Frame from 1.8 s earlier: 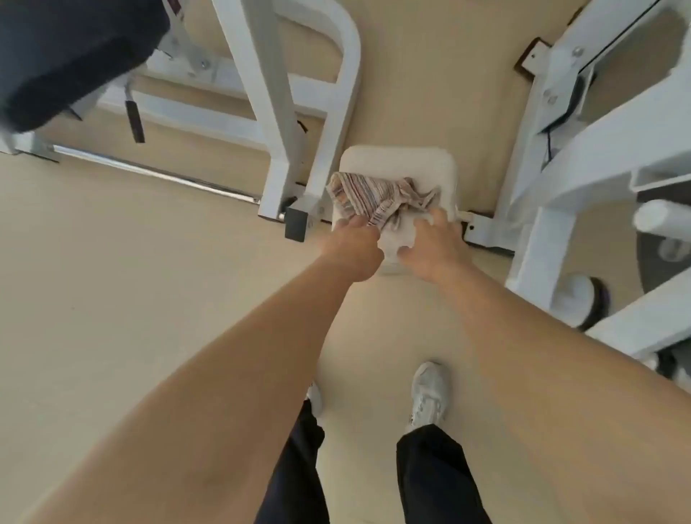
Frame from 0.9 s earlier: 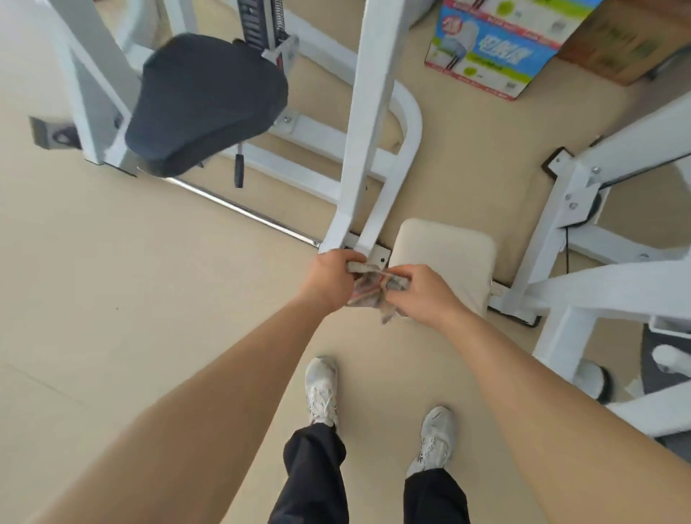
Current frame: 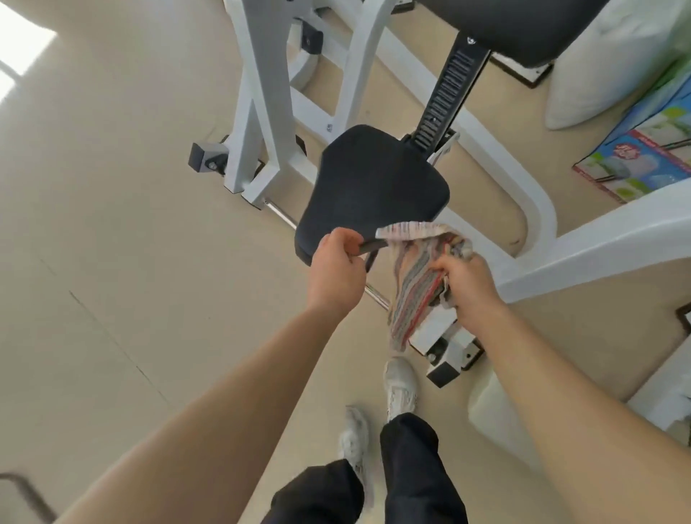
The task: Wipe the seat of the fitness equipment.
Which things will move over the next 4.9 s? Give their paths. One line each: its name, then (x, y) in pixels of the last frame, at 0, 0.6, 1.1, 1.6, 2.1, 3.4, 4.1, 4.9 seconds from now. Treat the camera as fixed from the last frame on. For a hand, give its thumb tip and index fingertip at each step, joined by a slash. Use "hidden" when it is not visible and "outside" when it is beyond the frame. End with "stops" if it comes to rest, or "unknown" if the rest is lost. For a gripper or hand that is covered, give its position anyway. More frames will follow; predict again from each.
striped rag: (417, 276) (363, 215) (353, 206) (339, 207) (365, 152) (391, 207) (426, 170) (346, 118)
left hand: (348, 257)/(361, 240) (283, 245)/(295, 234) (279, 248)/(294, 236) (277, 241)/(294, 229) (296, 192)/(314, 180) (364, 176)/(368, 166) (339, 169)/(355, 147) (300, 168)/(311, 150)
right hand: (432, 266)/(431, 263) (333, 229)/(339, 207) (325, 216)/(336, 186) (313, 218)/(323, 185) (338, 156)/(348, 131) (354, 229)/(369, 191) (397, 166)/(419, 143) (338, 121)/(351, 133)

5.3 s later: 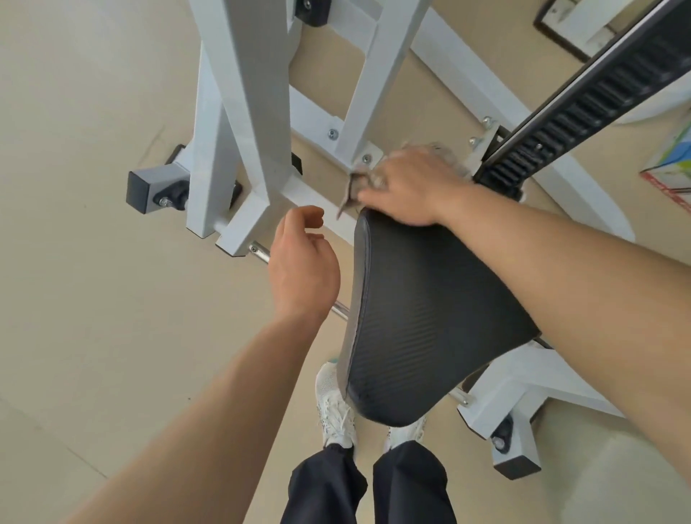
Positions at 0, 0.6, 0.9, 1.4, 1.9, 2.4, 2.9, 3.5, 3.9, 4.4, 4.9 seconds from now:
striped rag: (373, 178) (389, 198) (378, 212) (381, 241) (403, 370) (401, 363) (451, 362) (483, 356) (547, 291) (553, 220) (548, 212)
left hand: (309, 244)/(320, 213) (288, 274)/(303, 243) (289, 297)/(313, 269) (286, 318)/(307, 291) (337, 362)/(354, 339) (302, 359)/(318, 338) (408, 343)/(425, 310) (441, 332)/(458, 303) (472, 299)/(484, 273) (474, 276)/(486, 254) (454, 282)/(473, 260)
right hand: (355, 193)/(387, 197) (328, 252)/(371, 247) (337, 273)/(365, 266) (325, 298)/(375, 297) (384, 434)/(368, 406) (339, 397)/(327, 361) (441, 378)/(476, 367) (467, 358)/(451, 342) (544, 291)/(518, 300) (556, 206)/(552, 227) (536, 203)/(523, 234)

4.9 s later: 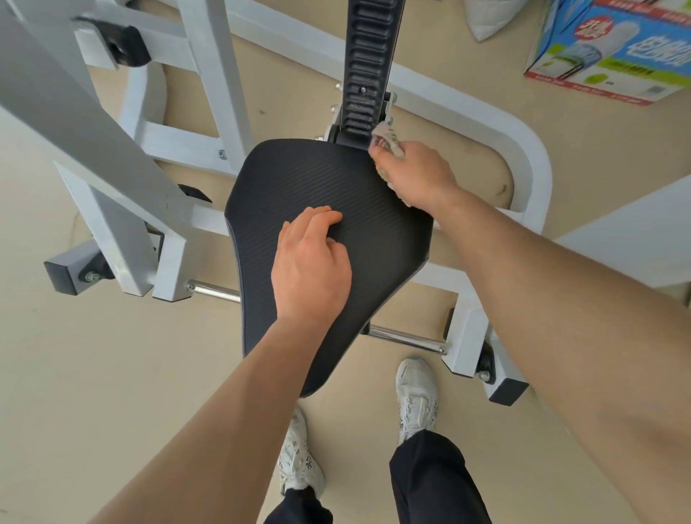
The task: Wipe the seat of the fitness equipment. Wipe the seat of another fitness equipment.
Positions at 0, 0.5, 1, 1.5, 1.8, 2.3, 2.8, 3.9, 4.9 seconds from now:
striped rag: (389, 146) (333, 286) (313, 300) outside hidden hidden hidden hidden hidden
left hand: (319, 242)/(333, 216) (253, 306)/(266, 269) (257, 352)/(267, 317) outside outside unknown
right hand: (372, 143)/(381, 175) (295, 336)/(298, 282) (277, 369)/(274, 307) outside unknown

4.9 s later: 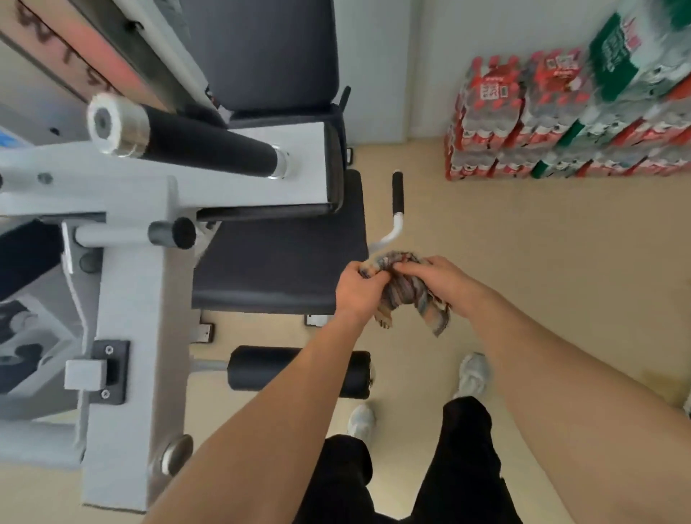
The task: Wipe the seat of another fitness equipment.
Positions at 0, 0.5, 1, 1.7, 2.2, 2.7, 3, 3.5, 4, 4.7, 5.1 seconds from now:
striped rag: (408, 290) (410, 213) (365, 173) (319, 207) (311, 229) (291, 237) (305, 260) (313, 221) (261, 193) (285, 199) (337, 183)
left hand: (388, 271)/(376, 274) (390, 210)/(383, 208) (355, 175)/(344, 175) (381, 222)/(378, 219) (389, 221)/(390, 219) (306, 296)/(295, 298) (316, 312)/(313, 300) (292, 267)/(284, 267) (293, 220)/(284, 220) (292, 220)/(283, 218) (325, 201)/(316, 200)
right hand: (393, 266)/(395, 279) (412, 217)/(401, 217) (359, 172)/(358, 179) (345, 220)/(322, 219) (332, 229)/(311, 235) (310, 241)/(289, 245) (336, 264)/(309, 268) (301, 204)/(304, 211) (269, 207)/(252, 201) (301, 215)/(282, 208) (350, 187)/(337, 182)

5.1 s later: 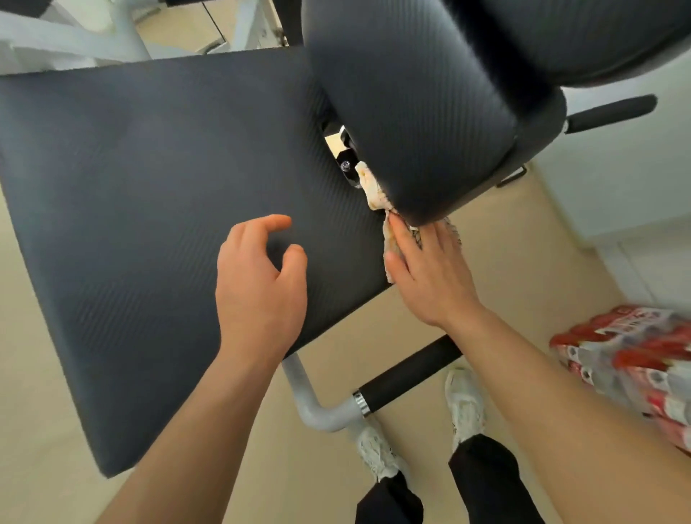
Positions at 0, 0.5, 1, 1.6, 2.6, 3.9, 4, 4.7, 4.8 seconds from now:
striped rag: (391, 216) (406, 227) (436, 264) (434, 259) (353, 318) (106, 324) (147, 389) (399, 284) (367, 312)
left hand: (289, 242)/(287, 216) (310, 258)/(307, 232) (356, 250)/(365, 233) (348, 246)/(359, 229) (191, 376)/(207, 342) (67, 372)/(71, 340) (108, 383)/(115, 350) (147, 441)/(146, 402) (108, 464)/(107, 424)
right hand: (394, 249)/(396, 214) (394, 257)/(398, 220) (416, 200)/(405, 205) (424, 203)/(420, 209) (309, 322)/(333, 312) (128, 382)/(91, 336) (178, 435)/(129, 404) (372, 281)/(401, 289) (344, 301)/(353, 308)

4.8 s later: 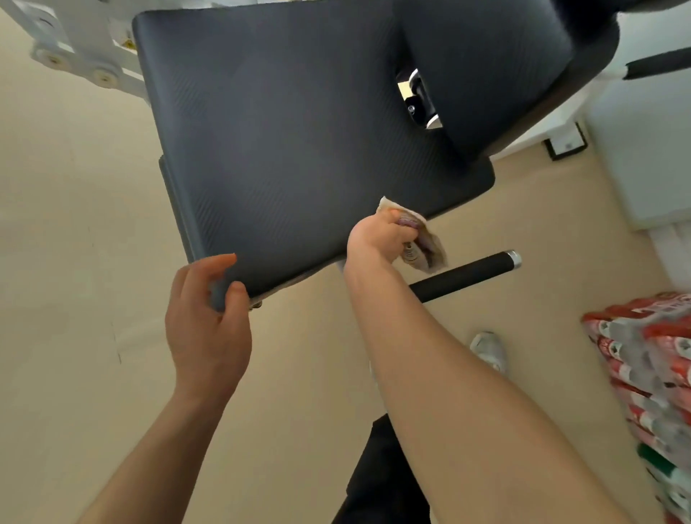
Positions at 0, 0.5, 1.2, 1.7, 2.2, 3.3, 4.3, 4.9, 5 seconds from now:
striped rag: (417, 233) (442, 223) (345, 254) (302, 269) (239, 264) (189, 212) (202, 21) (152, 159) (153, 123)
left hand: (233, 283)/(234, 257) (235, 274)/(238, 253) (144, 331)/(176, 318) (127, 326)/(151, 326) (164, 306)/(174, 305) (126, 292)/(135, 280) (143, 166)/(151, 149) (123, 169)/(127, 147) (134, 179)/(135, 154)
right hand: (399, 218)/(403, 232) (422, 204)/(432, 217) (324, 254)/(350, 253) (279, 269)/(323, 261) (240, 305)/(232, 278) (184, 228)/(191, 228) (210, 61)/(223, 35) (161, 180)/(145, 146) (162, 142)/(144, 106)

